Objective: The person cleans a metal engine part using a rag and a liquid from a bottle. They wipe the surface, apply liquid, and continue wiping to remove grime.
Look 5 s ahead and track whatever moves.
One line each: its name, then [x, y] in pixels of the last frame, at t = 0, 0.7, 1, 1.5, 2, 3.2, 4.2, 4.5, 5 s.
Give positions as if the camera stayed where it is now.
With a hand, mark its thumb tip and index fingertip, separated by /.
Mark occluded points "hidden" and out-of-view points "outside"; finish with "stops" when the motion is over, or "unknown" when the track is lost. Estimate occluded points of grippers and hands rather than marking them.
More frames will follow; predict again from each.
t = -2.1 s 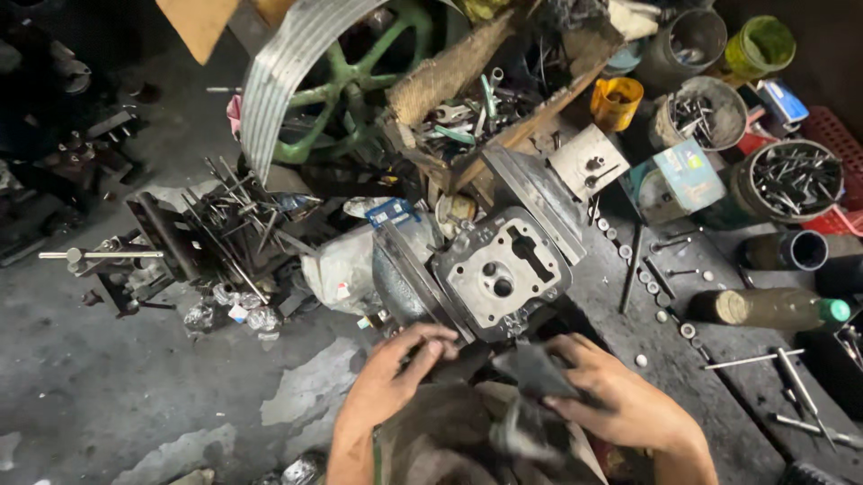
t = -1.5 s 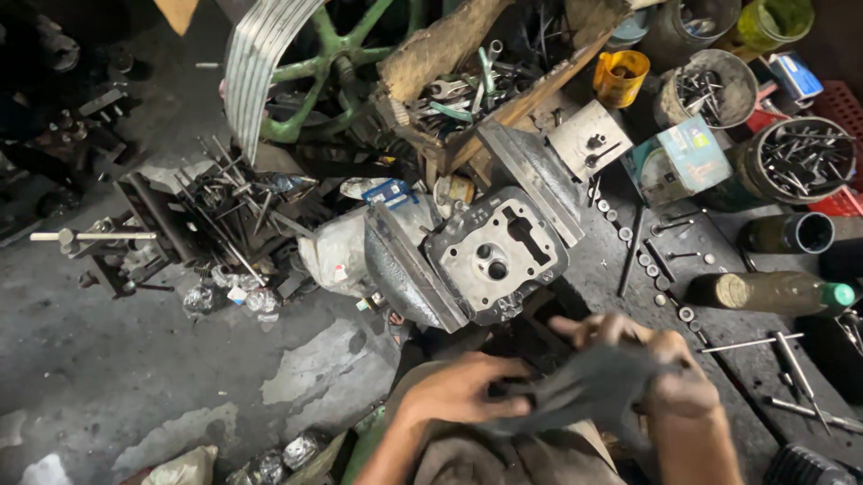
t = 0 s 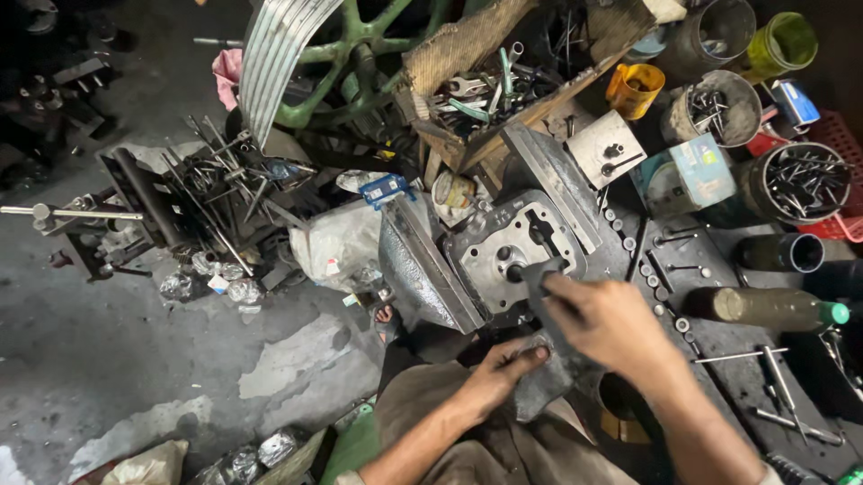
dark grey rag: [550, 350] [562, 361] [553, 392] [550, 371] [580, 367] [563, 345] [589, 343] [640, 362] [601, 297]
left hand: [540, 354]/[551, 351] [550, 362]/[560, 352] [552, 360]/[561, 359] [559, 359]/[566, 354] [565, 359]/[573, 344] [527, 347]/[538, 346] [567, 345]/[574, 333] [609, 370]/[612, 358] [597, 266]/[634, 257]
right hand: [553, 303]/[549, 286] [570, 301]/[531, 278] [540, 303]/[541, 283] [536, 298]/[530, 281] [561, 294]/[549, 275] [527, 292]/[520, 279] [628, 390]/[639, 359] [676, 385]/[717, 324] [795, 458]/[740, 356]

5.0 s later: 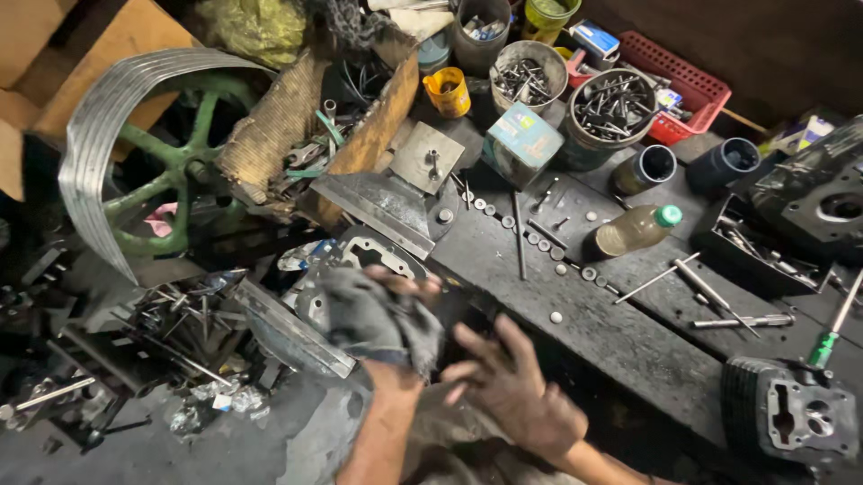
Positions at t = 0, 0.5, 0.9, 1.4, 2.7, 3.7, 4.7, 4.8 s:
dark grey rag: [378, 321] [549, 299] [519, 260] [526, 256] [490, 302] [475, 206] stops
left hand: [371, 293]/[394, 271] [552, 287]/[517, 256] [515, 250]/[507, 232] [557, 255]/[529, 223] [558, 367]/[528, 311] [363, 443]/[364, 430] [438, 434]/[418, 413] [447, 434]/[420, 413]
right hand: [562, 391]/[504, 316] [537, 274]/[501, 259] [517, 239]/[497, 229] [541, 223]/[514, 216] [505, 316]/[492, 319] [394, 384]/[393, 380] [416, 397]/[409, 382] [418, 407]/[403, 392]

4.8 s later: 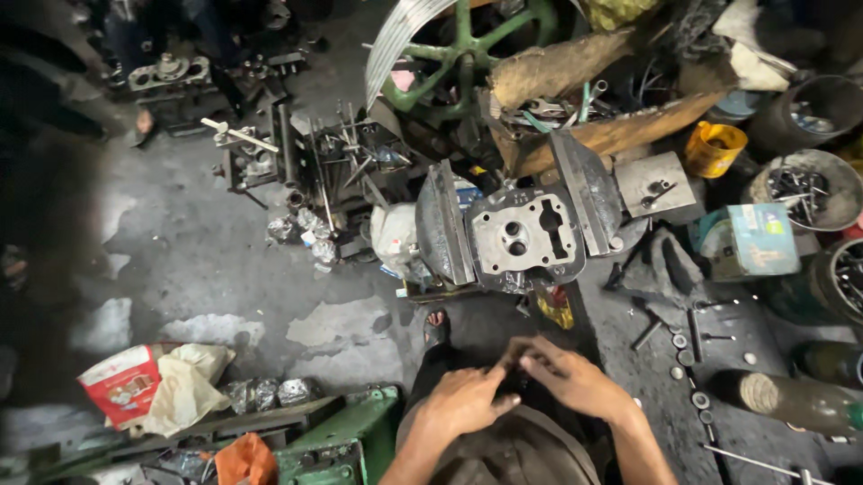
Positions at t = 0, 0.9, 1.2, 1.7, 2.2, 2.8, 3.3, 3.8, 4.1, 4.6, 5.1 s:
finned metal cylinder head: [525, 237] [546, 246] [555, 240] [545, 243] [556, 245] [624, 351] [626, 339] [622, 329] [612, 328] [603, 382] [611, 365]
steel vise handle: hidden hidden hidden [428, 214] [453, 280] hidden hidden hidden hidden hidden hidden
left hand: [514, 401]/[501, 366] [466, 263]/[456, 248] [454, 265]/[444, 247] [436, 163]/[412, 139] [452, 289]/[458, 288] [517, 358]/[557, 231] [594, 364]/[606, 213] [565, 311]/[559, 217] [535, 324]/[539, 225] [526, 429]/[532, 289] [518, 389]/[494, 325]
right hand: [524, 361]/[515, 340] [560, 281]/[560, 264] [569, 270]/[562, 258] [556, 274]/[558, 257] [563, 280]/[564, 264] [622, 348]/[606, 332] [630, 333]/[609, 322] [672, 334]/[651, 328] [675, 333]/[652, 329] [649, 355]/[633, 343] [709, 363]/[681, 342]

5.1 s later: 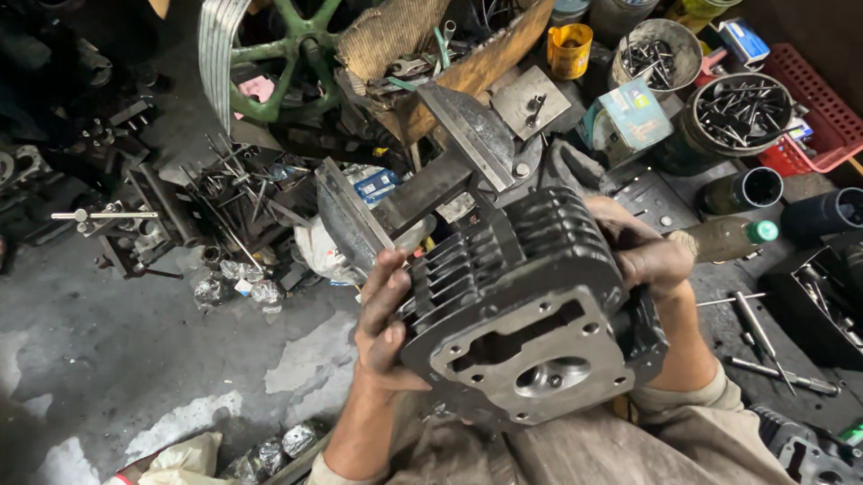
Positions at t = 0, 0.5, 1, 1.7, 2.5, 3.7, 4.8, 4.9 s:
finned metal cylinder head: [519, 317] [511, 322] [505, 341] [490, 317] [484, 292] [464, 218] [466, 234] [465, 231]
left hand: [460, 372]/[402, 329] [454, 387]/[395, 336] [463, 419]/[439, 334] [498, 352]/[427, 229] [334, 316]/[376, 250] [391, 313]/[402, 324] [393, 298]/[408, 298] [397, 304]/[404, 301]
right hand: [607, 267]/[580, 258] [593, 267]/[562, 251] [511, 276]/[483, 254] [450, 298]/[420, 269] [542, 288]/[520, 252] [485, 256]/[486, 229] [486, 265]/[485, 237] [484, 265]/[482, 236]

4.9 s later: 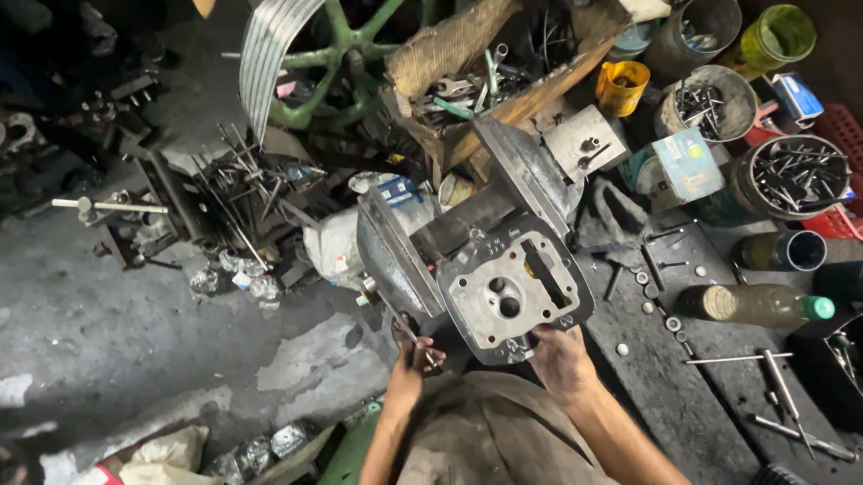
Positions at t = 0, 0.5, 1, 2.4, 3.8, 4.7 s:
finned metal cylinder head: [515, 288] [501, 294] [519, 322] [497, 296] [493, 279] [494, 288]
steel vise handle: [413, 337] [341, 277] [321, 206] [375, 328] [379, 322] hidden
left hand: [422, 343]/[426, 338] [321, 263]/[282, 232] [350, 236]/[357, 219] [427, 371]/[400, 384] [418, 398]/[420, 392] [408, 309]/[400, 305]
right hand: [535, 329]/[531, 294] [527, 328]/[522, 295] [542, 357]/[542, 324] [517, 327]/[517, 293] stops

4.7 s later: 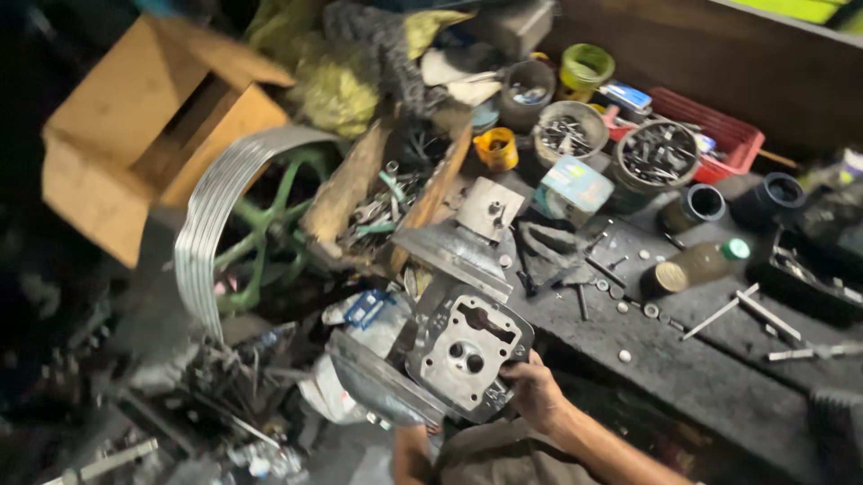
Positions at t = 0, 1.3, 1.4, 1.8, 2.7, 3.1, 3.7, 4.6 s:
dark grey rag: [550, 253] [577, 249] [578, 249] [682, 353] [593, 293] [591, 278] [591, 278] [615, 298]
finned metal cylinder head: [469, 350] [496, 336] stops
small engine valve: hidden hidden hidden hidden hidden hidden [651, 258] [644, 296]
left hand: [418, 402]/[409, 401] [376, 395]/[367, 387] [434, 409]/[427, 399] [615, 374]/[597, 329] [678, 350]/[634, 309] [649, 382]/[635, 345] [703, 301]/[699, 279] [647, 329]/[649, 328]
right hand: [507, 369]/[492, 340] [585, 292]/[584, 253] [583, 277]/[581, 255] [679, 372]/[676, 339] [604, 295]/[597, 264] [542, 216]/[543, 207] [653, 265]/[649, 271] [649, 281]/[643, 272]

